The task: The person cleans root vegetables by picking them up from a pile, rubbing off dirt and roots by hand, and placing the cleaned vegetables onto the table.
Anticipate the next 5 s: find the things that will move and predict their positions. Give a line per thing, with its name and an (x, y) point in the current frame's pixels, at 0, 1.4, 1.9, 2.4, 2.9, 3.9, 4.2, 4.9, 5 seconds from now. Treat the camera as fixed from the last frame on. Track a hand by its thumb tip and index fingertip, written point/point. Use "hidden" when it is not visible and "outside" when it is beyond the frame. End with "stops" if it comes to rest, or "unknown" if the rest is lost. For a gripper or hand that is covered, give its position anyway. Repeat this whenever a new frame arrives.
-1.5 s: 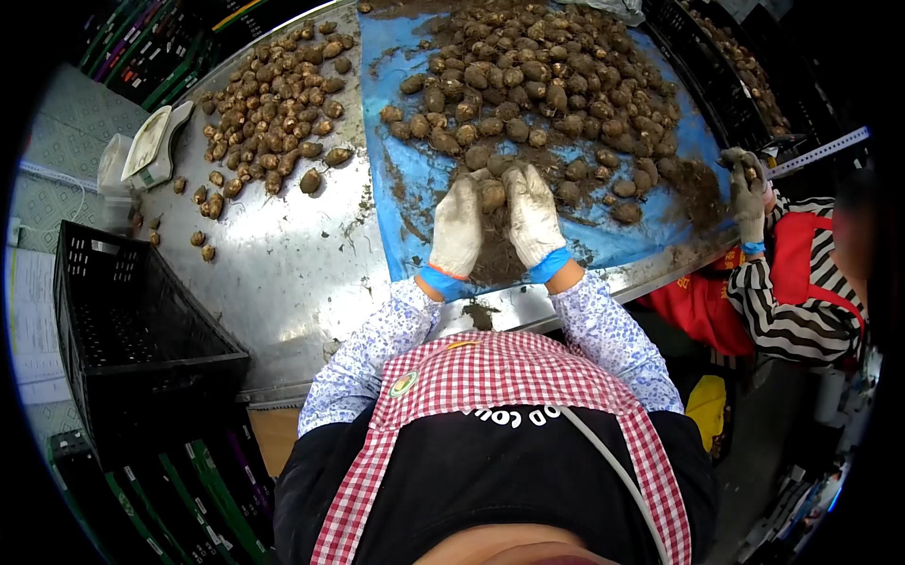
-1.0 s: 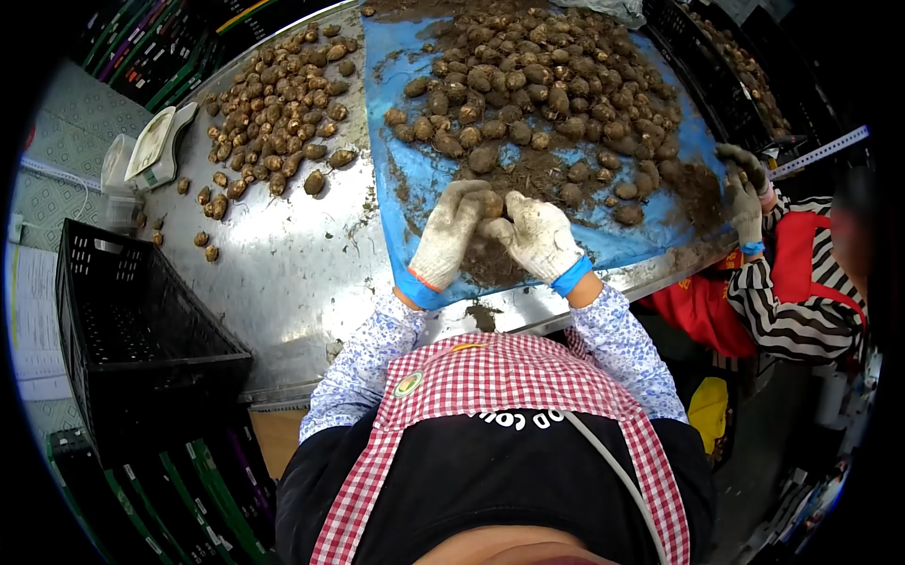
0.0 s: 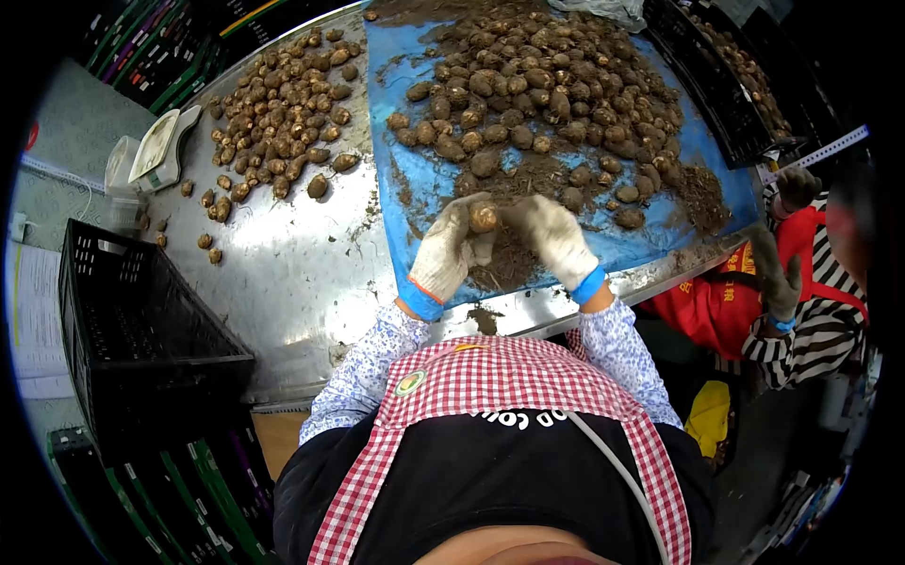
small brown taro root: (484, 216) (502, 226) (506, 264) (303, 175) stops
oblong brown taro root: (465, 184) (465, 184) (465, 184) (459, 167) (469, 214) (505, 231) (515, 233) (488, 219) (495, 220)
left hand: (457, 208)/(487, 201) (483, 225)/(498, 200) (505, 254)/(511, 235) (380, 196)/(398, 189) (447, 206)/(471, 219) (494, 232)/(498, 219) (503, 251)/(501, 226) (476, 224)/(473, 199) (483, 230)/(479, 202)
right hand: (520, 217)/(519, 219) (503, 249)/(514, 207) (530, 210)/(535, 210) (455, 199)/(463, 171) (493, 222)/(489, 204) (521, 223)/(523, 216) (524, 224)/(521, 213) (527, 223)/(536, 217) (509, 233)/(524, 229)

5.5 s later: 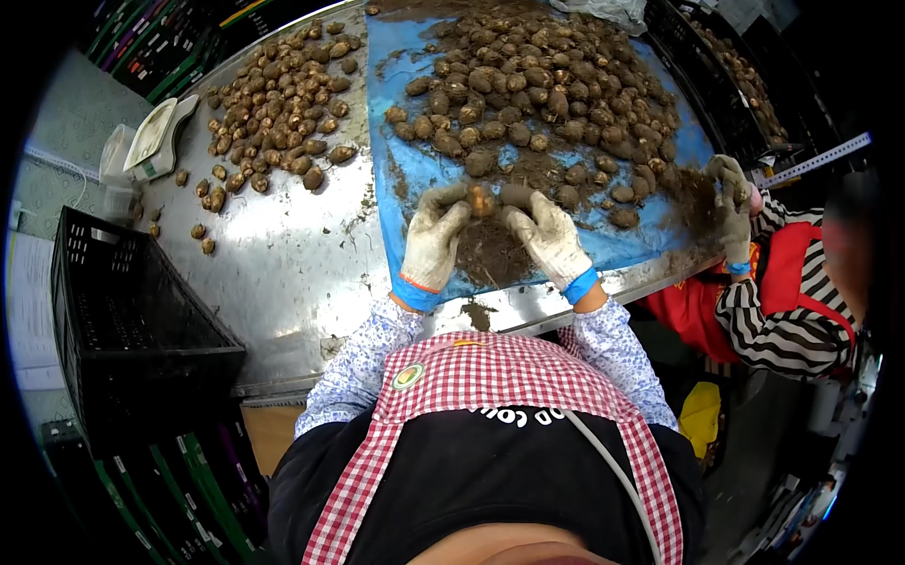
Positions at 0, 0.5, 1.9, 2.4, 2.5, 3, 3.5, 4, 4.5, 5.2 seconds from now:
oblong brown taro root: (481, 202) (489, 215) (509, 221) (492, 214) (493, 215) (486, 228) (490, 219) (495, 219) (491, 227) (494, 216)
left hand: (463, 207)/(461, 186) (469, 207)/(471, 204) (465, 206)/(464, 196) (484, 211)/(489, 201) (479, 209)/(484, 205) (469, 218)/(481, 219) (474, 221)/(486, 213) (470, 230)/(472, 213) (479, 226)/(488, 218) (486, 227)/(490, 204)
right hand: (510, 218)/(514, 200) (487, 231)/(493, 192) (503, 241)/(514, 199) (494, 227)/(494, 197) (497, 215)/(500, 191) (487, 247)/(484, 205) (498, 230)/(500, 199) (520, 223)/(494, 205) (494, 238)/(495, 205) (507, 232)/(502, 220)

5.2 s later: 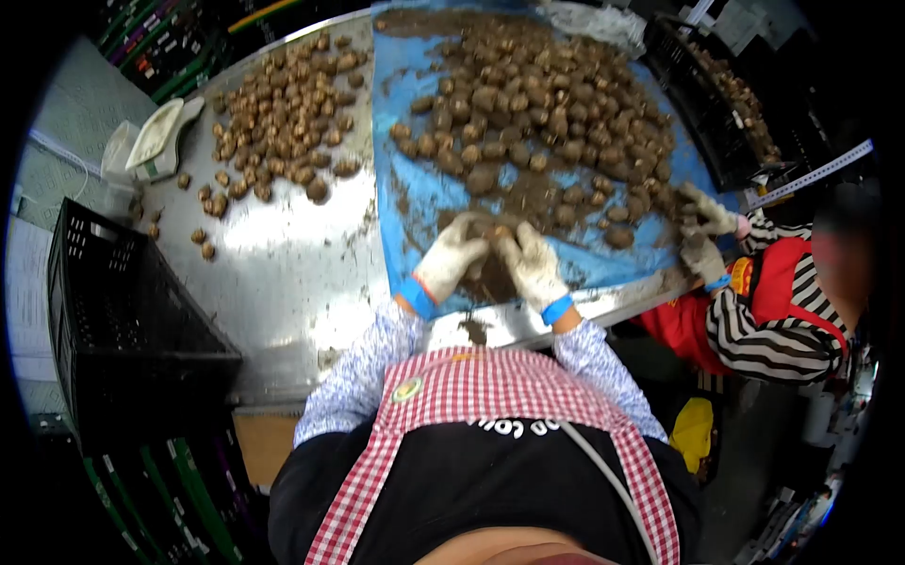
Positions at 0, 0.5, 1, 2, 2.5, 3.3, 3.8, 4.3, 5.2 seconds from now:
oblong brown taro root: (496, 234) (495, 238) (488, 236) (493, 258) (491, 263) (485, 266) (484, 262) (494, 268) (510, 242)
left hand: (487, 244)/(491, 222) (476, 247)/(482, 231) (480, 241)/(485, 230) (474, 257)/(488, 248) (476, 271)/(485, 258) (475, 263)/(479, 251) (483, 266)/(480, 241) (484, 274)/(483, 253) (494, 240)/(495, 232)
right hand: (506, 250)/(502, 238) (494, 249)/(495, 221) (494, 241)/(492, 227) (496, 264)/(496, 245) (501, 269)/(494, 265) (493, 270)/(485, 249) (492, 277)/(487, 239) (503, 286)/(496, 249) (531, 230)/(519, 224)

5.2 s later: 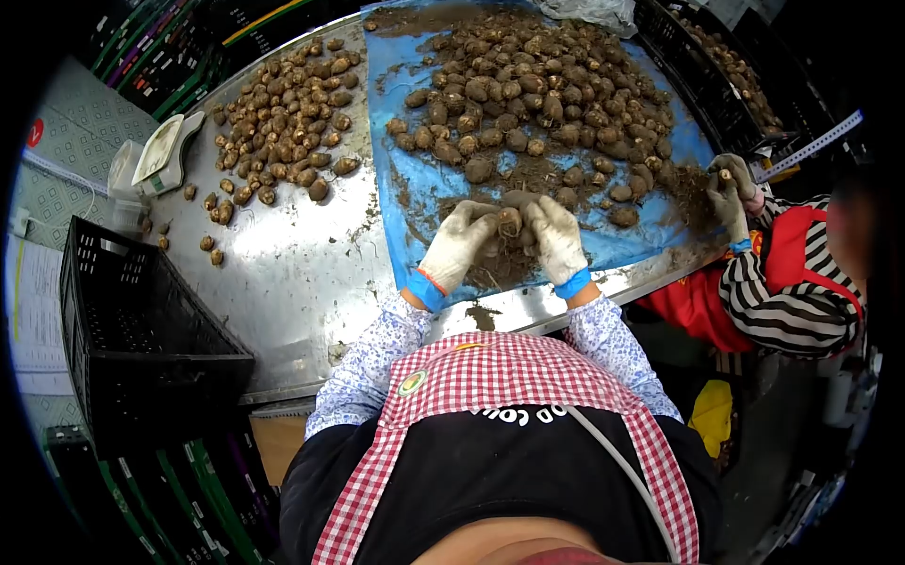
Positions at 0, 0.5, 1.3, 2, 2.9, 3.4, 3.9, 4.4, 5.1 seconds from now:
oblong brown taro root: (509, 222) (497, 210) (485, 212) (494, 222) (487, 226) (494, 217) (489, 218) (492, 238) hidden
left hand: (493, 219)/(494, 213) (484, 225)/(476, 205) (464, 222)/(475, 212) (472, 218)/(491, 224) (480, 241)/(485, 229) (471, 232)/(472, 216) (468, 218)/(485, 219) (489, 239)/(488, 241) (434, 178)/(436, 175)
right hand: (529, 207)/(517, 203) (496, 222)/(493, 226) (495, 213)/(489, 224) (507, 233)/(505, 200) (497, 234)/(491, 204) (512, 225)/(509, 204) (499, 215)/(494, 197) (497, 205)/(508, 203) (469, 186)/(474, 170)

